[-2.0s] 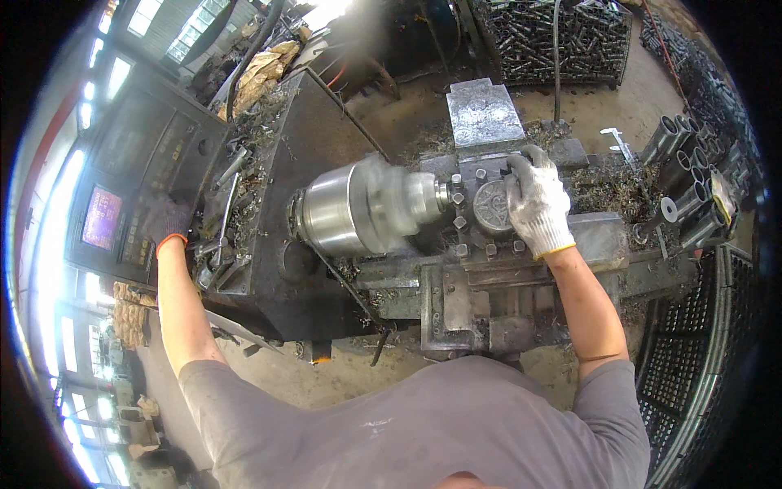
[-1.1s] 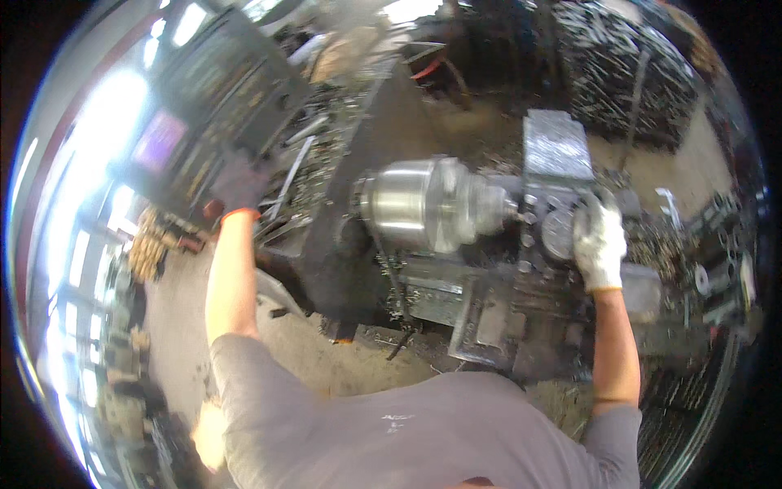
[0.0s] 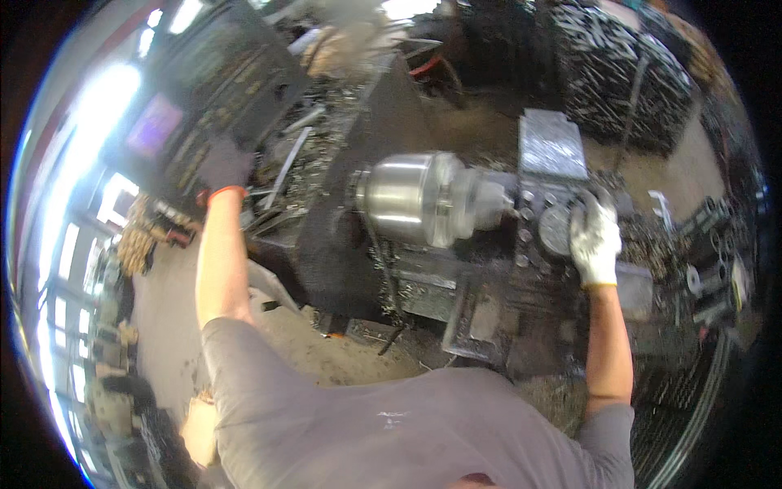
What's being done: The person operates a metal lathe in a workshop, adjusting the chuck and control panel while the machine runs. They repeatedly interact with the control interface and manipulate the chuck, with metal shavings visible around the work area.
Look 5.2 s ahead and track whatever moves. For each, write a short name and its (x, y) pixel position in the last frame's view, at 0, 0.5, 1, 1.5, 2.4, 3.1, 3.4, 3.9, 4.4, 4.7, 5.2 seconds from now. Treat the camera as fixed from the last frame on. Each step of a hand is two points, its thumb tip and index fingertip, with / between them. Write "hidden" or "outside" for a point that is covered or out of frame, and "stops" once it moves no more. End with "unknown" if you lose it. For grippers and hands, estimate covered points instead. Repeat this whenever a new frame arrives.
left hand: (247, 143)/(229, 134) (244, 141)/(225, 136) (242, 139)/(224, 137) (243, 140)/(225, 138) (247, 138)/(224, 136) (244, 140)/(227, 136) (247, 138)/(226, 134) (265, 136)/(244, 130) (278, 120)/(254, 105) (274, 102)/(250, 90) (266, 98)/(247, 85)

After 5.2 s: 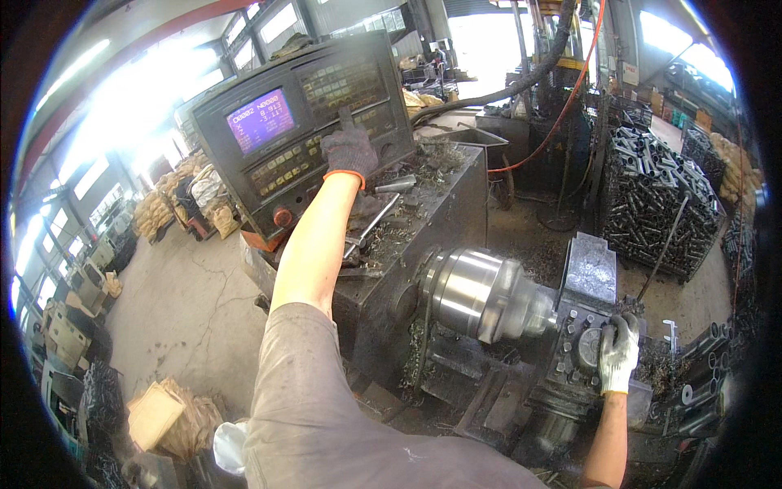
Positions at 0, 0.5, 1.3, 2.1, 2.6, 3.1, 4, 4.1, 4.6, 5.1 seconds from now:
left hand: (368, 148)/(353, 126) (380, 139)/(364, 114) (359, 120)/(337, 107) (379, 113)/(365, 95) (375, 110)/(361, 91) (386, 114)/(368, 95) (387, 118)/(370, 97) (390, 116)/(373, 96) (383, 101)/(365, 80) (395, 86)/(381, 73)

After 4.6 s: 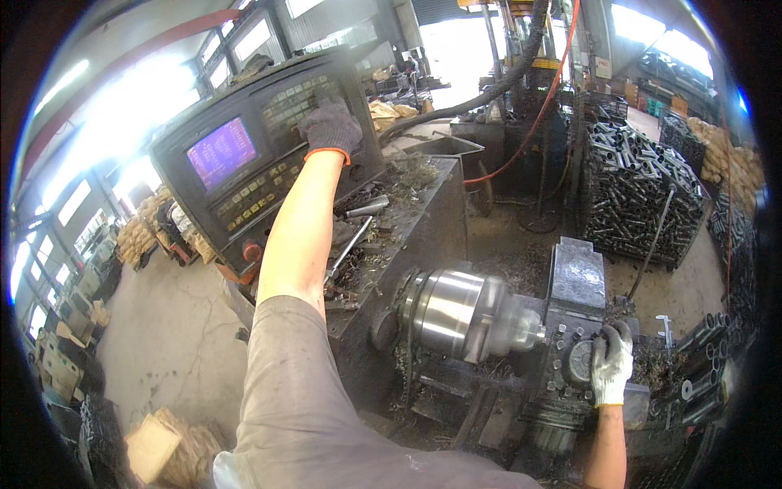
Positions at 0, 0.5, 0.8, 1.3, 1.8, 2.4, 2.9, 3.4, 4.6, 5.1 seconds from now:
left hand: (349, 119)/(330, 99) (362, 103)/(346, 89) (360, 105)/(345, 90) (358, 104)/(344, 90) (375, 126)/(356, 112) (327, 198)/(303, 176) (325, 202)/(305, 178) (332, 203)/(315, 178) (325, 206)/(299, 187) (347, 208)/(326, 189)

